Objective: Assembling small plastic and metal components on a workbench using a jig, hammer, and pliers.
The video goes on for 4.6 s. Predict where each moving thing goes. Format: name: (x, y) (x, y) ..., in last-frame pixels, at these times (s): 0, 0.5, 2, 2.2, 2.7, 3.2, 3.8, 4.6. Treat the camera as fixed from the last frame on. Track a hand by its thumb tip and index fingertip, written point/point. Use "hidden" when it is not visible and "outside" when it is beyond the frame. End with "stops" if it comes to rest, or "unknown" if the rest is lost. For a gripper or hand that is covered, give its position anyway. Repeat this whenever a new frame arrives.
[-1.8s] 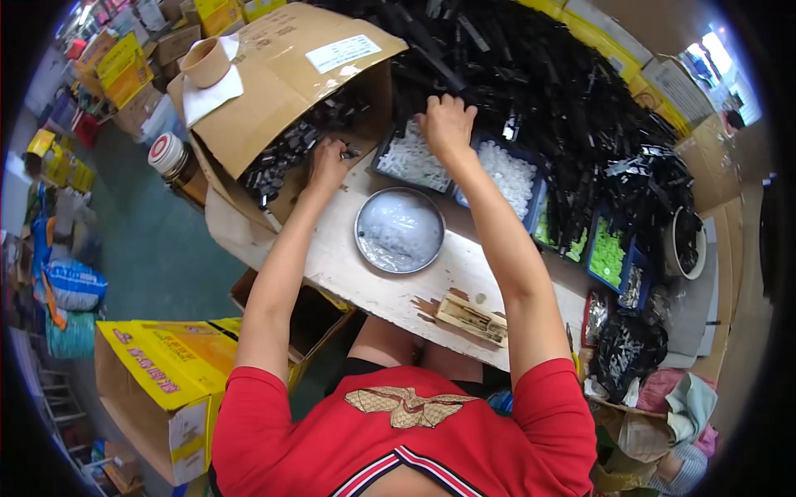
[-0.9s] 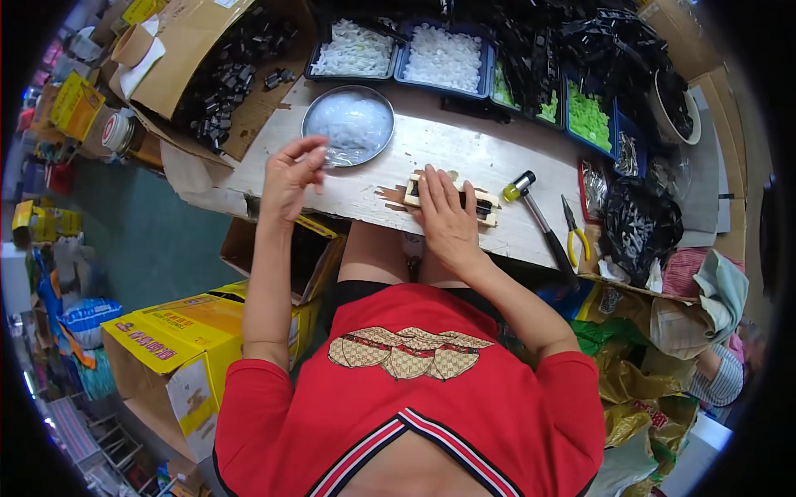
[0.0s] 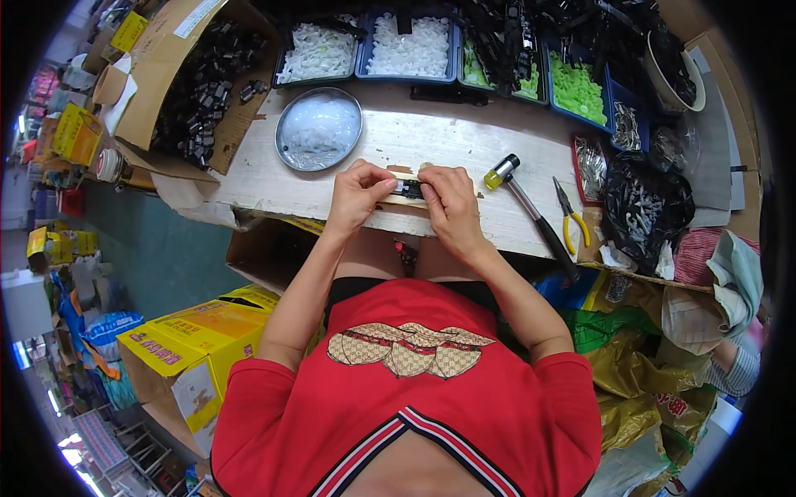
small white plastic gear: hidden hidden (431, 176) (430, 182) (422, 184) (412, 175) (416, 188) hidden
left hand: (394, 182)/(391, 179) (412, 63)/(398, 57) (431, 182)/(434, 152) (429, 185)/(433, 155) (421, 188)/(422, 158) (411, 184)/(412, 159) (399, 177)/(400, 161) (448, 125)/(450, 122)
right hand: (427, 187)/(424, 176) (588, 173)/(585, 171) (442, 167)/(440, 167) (437, 169)/(436, 169) (429, 173)/(430, 171) (422, 175)/(420, 172) (426, 183)/(427, 180) (588, 165)/(590, 159)

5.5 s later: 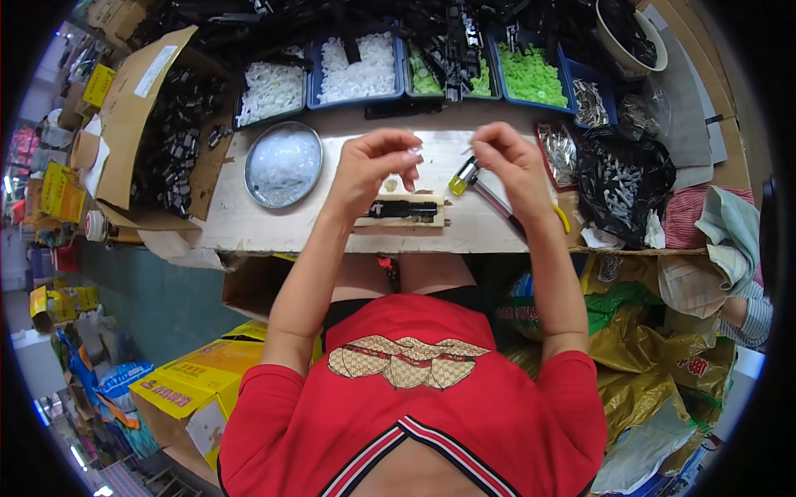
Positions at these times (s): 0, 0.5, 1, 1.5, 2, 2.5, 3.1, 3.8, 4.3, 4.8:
black plastic housing half: (398, 209) (398, 209) (398, 209) (382, 212) (407, 205) (419, 214) stops
small white plastic gear: (413, 152) (395, 192) (382, 193) (389, 208) hidden hidden hidden hidden hidden hidden
small green plastic gear: hidden hidden hidden hidden hidden hidden (532, 80) (407, 201) (401, 201) (396, 201)
left hand: (412, 155)/(417, 144) (391, 197)/(399, 184) (372, 193)/(378, 187) (387, 219)/(387, 204) (384, 213)/(381, 201) (523, 94)/(522, 94) (528, 83)/(537, 82) (394, 204)/(398, 192) (391, 205)/(396, 193) (386, 205)/(391, 194)
right hand: (477, 145)/(474, 146) (402, 178)/(404, 176) (390, 196)/(391, 194) (403, 218)/(396, 210) (463, 178)/(458, 169) (561, 161)/(561, 159) (573, 158)/(569, 154) (424, 193)/(420, 191) (416, 192)/(413, 193) (410, 196)/(406, 196)

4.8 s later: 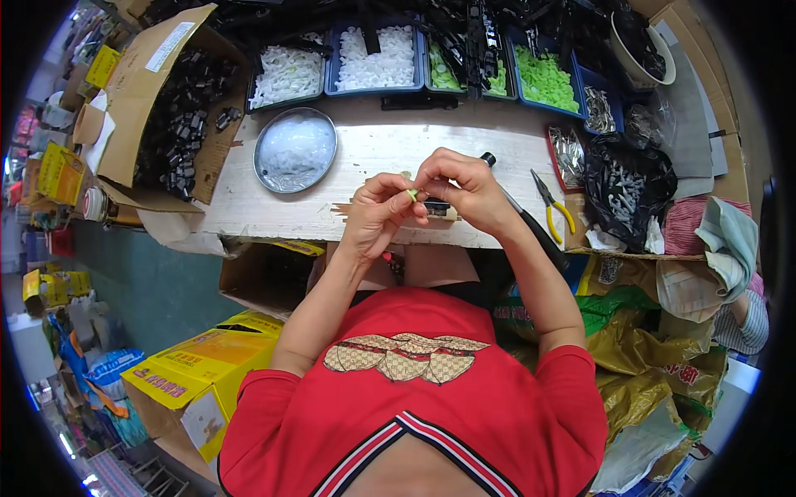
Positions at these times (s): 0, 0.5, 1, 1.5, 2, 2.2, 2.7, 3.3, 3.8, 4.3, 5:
black plastic housing half: (433, 206) (415, 203) (400, 200) (397, 200) (392, 201) (389, 200) (408, 202) stops
gray plastic rod piece: hidden hidden hidden hidden hidden hidden hidden hidden hidden (623, 201) (631, 178)
left hand: (402, 196)/(408, 185) (396, 192)/(397, 186) (391, 202)/(390, 196) (402, 205)/(404, 193) (400, 208)/(406, 197) (399, 204)/(404, 192) (342, 116)/(341, 106) (290, 67)/(287, 60) (282, 52)/(285, 40) (287, 178)/(290, 166) (294, 163)/(293, 154)
right hand: (427, 189)/(423, 187) (426, 190)/(421, 180) (417, 202)/(419, 199) (419, 207)/(419, 204) (421, 211)/(418, 207) (416, 208)/(413, 207) (622, 199)/(625, 192) (625, 209)/(622, 201) (615, 212)/(616, 201) (624, 217)/(620, 212) (631, 188)/(630, 180)

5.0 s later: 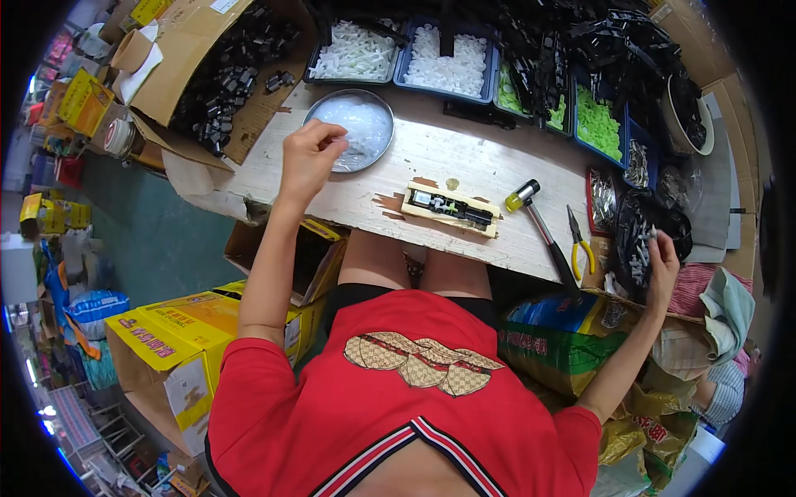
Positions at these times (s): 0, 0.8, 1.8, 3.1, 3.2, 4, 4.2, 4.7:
gray plastic rod piece: (653, 232) (467, 187) (486, 212) (465, 211) (465, 211) (468, 211) (463, 212) (472, 213)
left hand: (344, 143)/(345, 133) (429, 172)/(432, 168) (439, 187)/(441, 177) (447, 213)/(449, 199) (446, 213)/(448, 199) (446, 212)/(447, 210) stops
right hand: (652, 241)/(652, 234) (471, 200)/(472, 187) (492, 224)/(497, 209) (479, 221)/(483, 210) (479, 221)/(483, 211) (492, 227)/(483, 215) (489, 231)/(476, 218) (559, 128)/(542, 99)

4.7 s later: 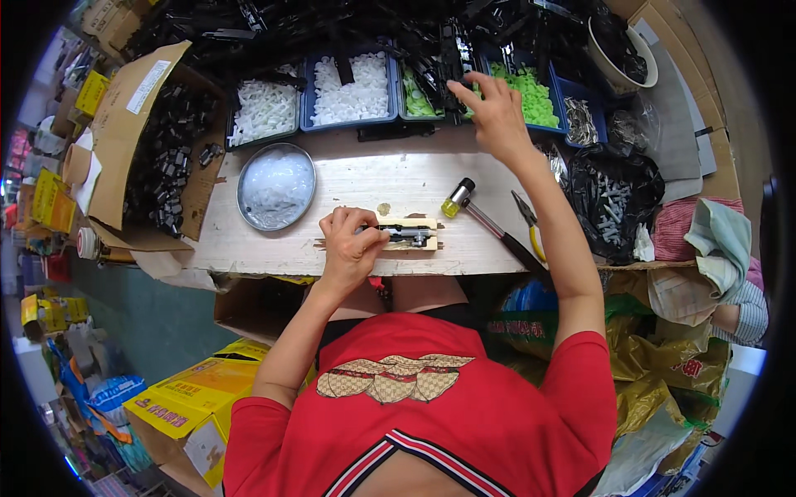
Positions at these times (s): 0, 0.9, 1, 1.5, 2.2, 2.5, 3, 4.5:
black plastic housing half: (396, 235) (396, 232) (396, 233) (379, 233) (390, 237) (395, 236) (398, 234) (369, 231)
black plastic cover half: hidden (496, 45) (481, 86) (397, 219) (390, 231) (396, 231) (397, 229) (368, 227)
yellow-tipped mallet: (493, 227) (493, 227) (493, 227) (493, 227) (493, 227) (491, 224) (450, 246) (397, 243)
left hand: (383, 242)/(385, 237) (385, 238)/(386, 230) (384, 239)/(387, 230) (361, 244)/(354, 214) (356, 240)/(370, 218) (353, 240)/(382, 227) (348, 242)/(392, 231) (402, 267)/(406, 245)
right hand: (480, 116)/(452, 94) (479, 57)/(477, 35) (474, 81)/(471, 58) (400, 232)/(396, 208) (433, 224)/(434, 197) (490, 224)/(493, 209) (457, 250)/(451, 229) (390, 227)/(387, 211)

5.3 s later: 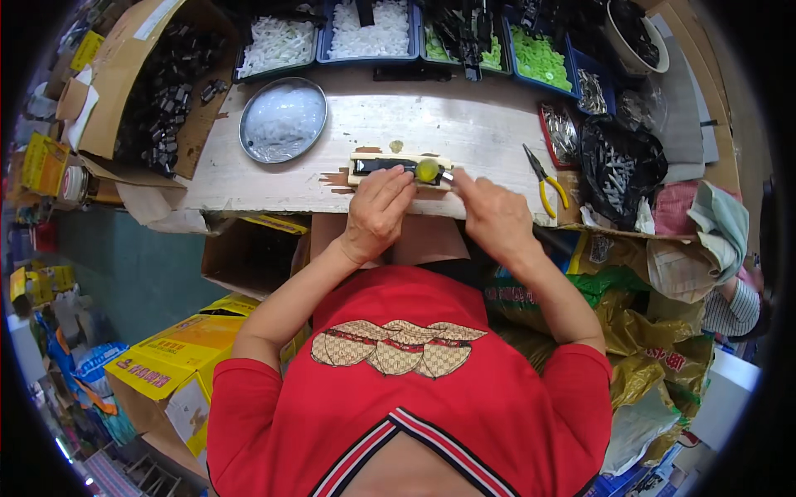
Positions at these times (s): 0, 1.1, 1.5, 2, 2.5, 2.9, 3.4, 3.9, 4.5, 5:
black plastic housing half: (398, 169) (388, 187) (386, 190) (368, 185) (354, 232) (355, 252) hidden hidden hidden hidden
black plastic cover half: (397, 165) (391, 183) (387, 187) (370, 181) (356, 230) (357, 249) hidden hidden hidden hidden
yellow-tipped mallet: (470, 194) (518, 181) stops
yellow-handled needle-nose pliers: (545, 179) (504, 165) (424, 193) (435, 187) (430, 211) (427, 223) (555, 178) hidden hidden (555, 188)
black plastic housing half: hidden hidden hidden hidden hidden hidden hidden hidden outside (402, 151)
left hand: (402, 200)/(412, 183) (407, 158)/(407, 132) (406, 163)/(397, 137) (385, 168)/(390, 152) (370, 196)/(388, 202) (362, 218)/(382, 226) (276, 255)/(257, 238) (229, 153)/(225, 151) (234, 89)/(229, 81) (231, 132)/(227, 124)
right hand: (466, 193)/(461, 173) (499, 174)/(500, 160) (421, 211)/(422, 210) (428, 201)/(433, 197) (429, 224)/(437, 217) (432, 236)/(443, 227) (539, 185)/(555, 187) (438, 65)/(425, 57) (385, 8)/(377, 7) (422, 157)/(405, 142)

